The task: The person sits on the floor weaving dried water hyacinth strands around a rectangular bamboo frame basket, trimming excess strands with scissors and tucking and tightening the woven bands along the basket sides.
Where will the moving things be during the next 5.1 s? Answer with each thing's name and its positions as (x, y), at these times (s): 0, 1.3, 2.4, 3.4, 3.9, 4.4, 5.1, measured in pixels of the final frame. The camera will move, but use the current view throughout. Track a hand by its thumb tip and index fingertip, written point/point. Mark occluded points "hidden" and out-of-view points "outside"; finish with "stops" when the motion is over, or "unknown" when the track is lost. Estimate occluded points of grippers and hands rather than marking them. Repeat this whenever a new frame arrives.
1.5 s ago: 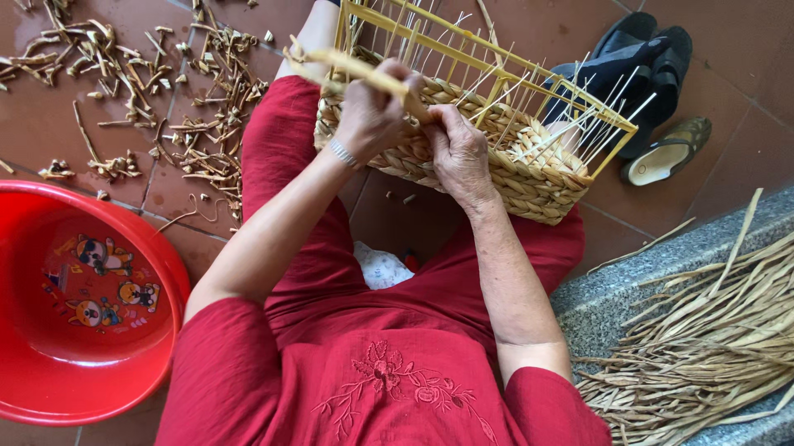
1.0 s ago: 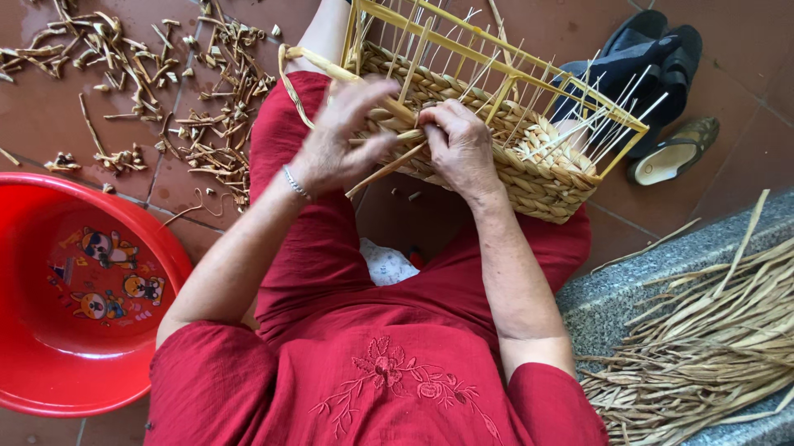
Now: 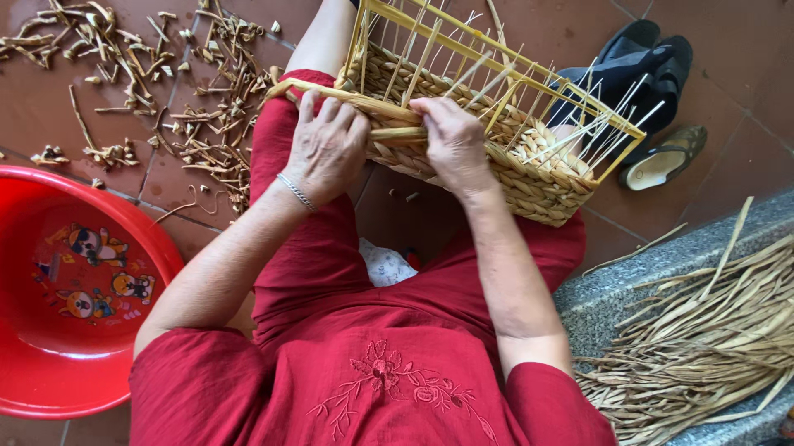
long dried water hyacinth strand: (341, 97) (309, 94) (329, 89) (354, 45) (327, 64) (340, 98) (364, 107)
short dried water hyacinth strand: (391, 134) (366, 102) (300, 62) (356, 104) (382, 124) (380, 123) (271, 74)
left hand: (363, 136)/(362, 124) (397, 150)/(402, 135) (350, 174)/(355, 144) (418, 62)/(412, 45) (368, 112)/(373, 100) (325, 88)/(316, 87) (356, 118)/(353, 105)
right hand: (421, 115)/(413, 100) (408, 110)/(411, 103) (399, 92)/(392, 88) (411, 106)/(405, 94) (394, 96)/(391, 89) (397, 87)/(400, 76) (382, 123)/(371, 95)

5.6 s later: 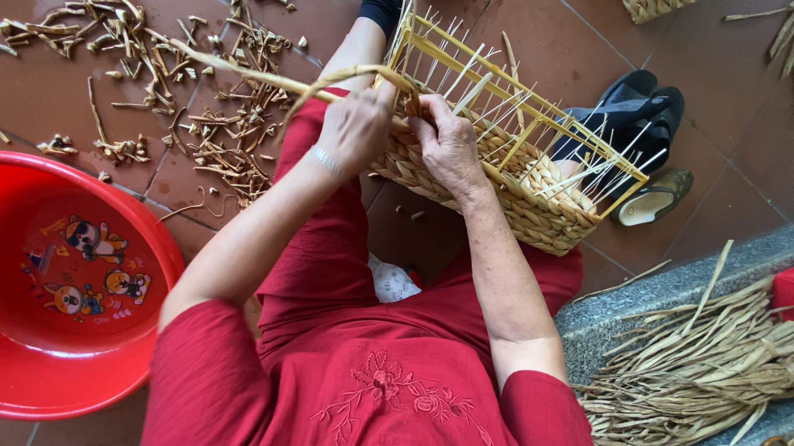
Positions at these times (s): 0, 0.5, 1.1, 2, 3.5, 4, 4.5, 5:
rectangular woven basket with yellow frame: (502, 142) (500, 142) (498, 140) (497, 141) (494, 141) (486, 141) (491, 144) (501, 146)
long dried water hyacinth strand: (341, 77) (324, 67) (273, 112) (361, 106) (364, 118) (361, 120) (339, 112) (343, 116)
short dried water hyacinth strand: (248, 72) (294, 112) (363, 127) (361, 79) (434, 56) (460, 64) (359, 32) (338, 82)
left hand: (389, 112)/(391, 84) (368, 103)/(378, 114) (354, 109)/(351, 108) (345, 74)/(345, 58) (362, 60)/(367, 58) (372, 72)/(373, 57) (311, 32)/(318, 46) (329, 99)/(343, 93)
right hand: (413, 114)/(411, 106) (404, 109)/(405, 98) (398, 103)/(401, 108) (383, 110)/(383, 97) (398, 114)/(404, 87) (449, 196)/(446, 188) (423, 229)/(419, 220) (427, 184)/(413, 181)

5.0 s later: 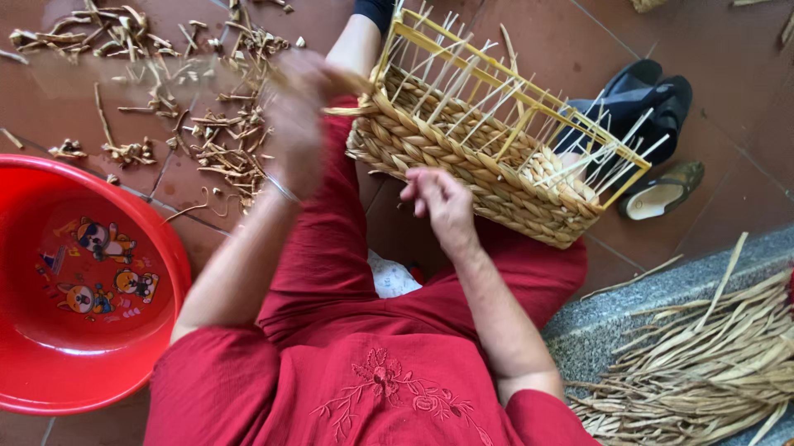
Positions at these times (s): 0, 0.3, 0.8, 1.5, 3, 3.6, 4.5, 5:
rectangular woven basket with yellow frame: (494, 136) (495, 134) (490, 133) (488, 136) (489, 129) (488, 132) (488, 138) (457, 131)
long dried water hyacinth strand: (337, 111) (320, 109) (332, 75) (319, 58) (397, 205) (388, 195) (384, 215) (361, 193)
short dried water hyacinth strand: (329, 77) (393, 113) (406, 109) (405, 115) (357, 43) (417, 134) (440, 155) hidden
left hand: (320, 94)/(334, 88) (383, 187)/(400, 162) (369, 114)/(351, 88) (364, 71)/(350, 59) (376, 84)/(381, 73) (380, 86)/(378, 83) (361, 112)/(356, 117) (350, 93)/(346, 100)
right hand: (423, 178)/(410, 176) (403, 130)/(400, 133) (422, 125)/(421, 126) (419, 140)/(420, 142) (374, 94)/(375, 92) (432, 176)/(447, 184) (565, 201)/(615, 187) (576, 251)/(604, 248)

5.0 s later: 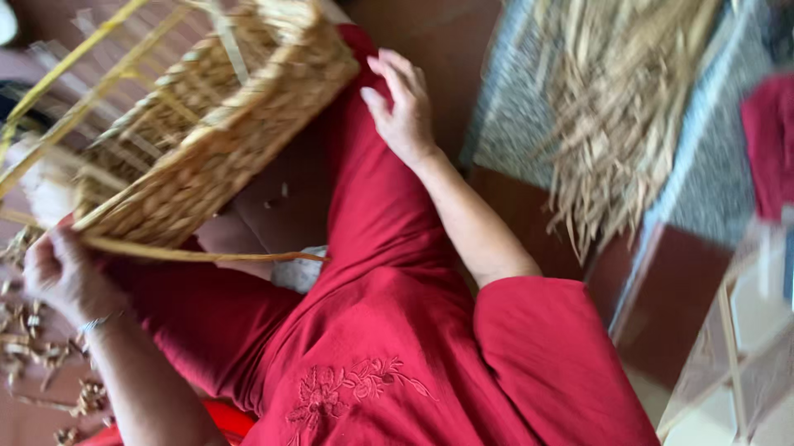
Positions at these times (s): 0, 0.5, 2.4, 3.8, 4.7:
rectangular woven basket with yellow frame: (186, 124) (191, 131) (192, 137) (136, 127) (139, 108)
dried water hyacinth strand: hidden hidden (551, 171) (233, 170) (227, 162)
left hand: (61, 225)/(72, 230) (50, 217)/(72, 196) (106, 234)/(102, 227) (90, 239)/(74, 228) (112, 198)/(114, 194)
right hand: (365, 88)/(372, 59) (512, 348)/(529, 332) (552, 172)/(548, 176) (136, 204)/(119, 197) (116, 237)/(116, 230)

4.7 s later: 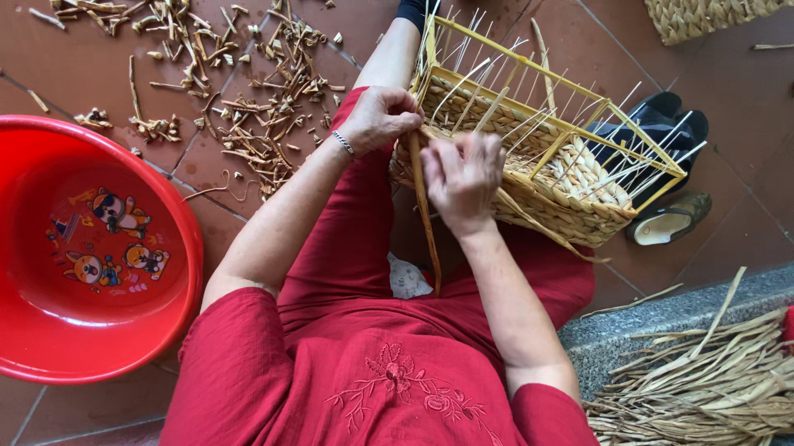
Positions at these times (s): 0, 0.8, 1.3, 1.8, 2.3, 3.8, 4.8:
long dried water hyacinth strand: (424, 208) (448, 135) (550, 163) (545, 170) (539, 200) (545, 178) (540, 196)
dried water hyacinth strand: (515, 208) (536, 237) (545, 246) (489, 223) (491, 222) (474, 200) (519, 185)
left hand: (420, 118)/(420, 116) (421, 128)/(429, 97) (431, 147)/(435, 132) (425, 142)/(430, 129) (430, 123)/(441, 83) (435, 157)/(442, 143) (451, 143)/(469, 133)
right hand: (424, 153)/(435, 154) (462, 142)/(480, 143) (463, 137)/(476, 139) (462, 143)/(483, 141) (465, 155)/(480, 155) (459, 138)/(480, 141) (504, 177)/(516, 175)

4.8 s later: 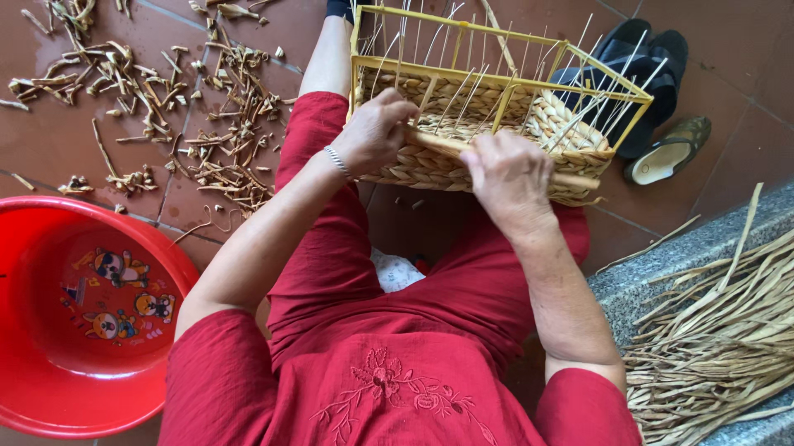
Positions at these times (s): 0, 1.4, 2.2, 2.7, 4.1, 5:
long dried water hyacinth strand: (496, 161) (489, 166) (464, 196) (454, 133) (467, 153) (473, 152)
dried water hyacinth strand: (478, 155) (517, 208) (556, 186) (547, 162) (562, 205) (486, 167)
left hand: (402, 128)/(416, 114) (413, 124)/(425, 101) (430, 160)/(429, 148) (423, 148)/(434, 136) (441, 155)/(448, 142) (440, 120)/(440, 113)
right hand: (459, 150)/(470, 145) (446, 164)/(460, 151) (465, 147)/(468, 146) (446, 137)/(473, 131) (487, 140)/(502, 143) (501, 156)/(518, 155)

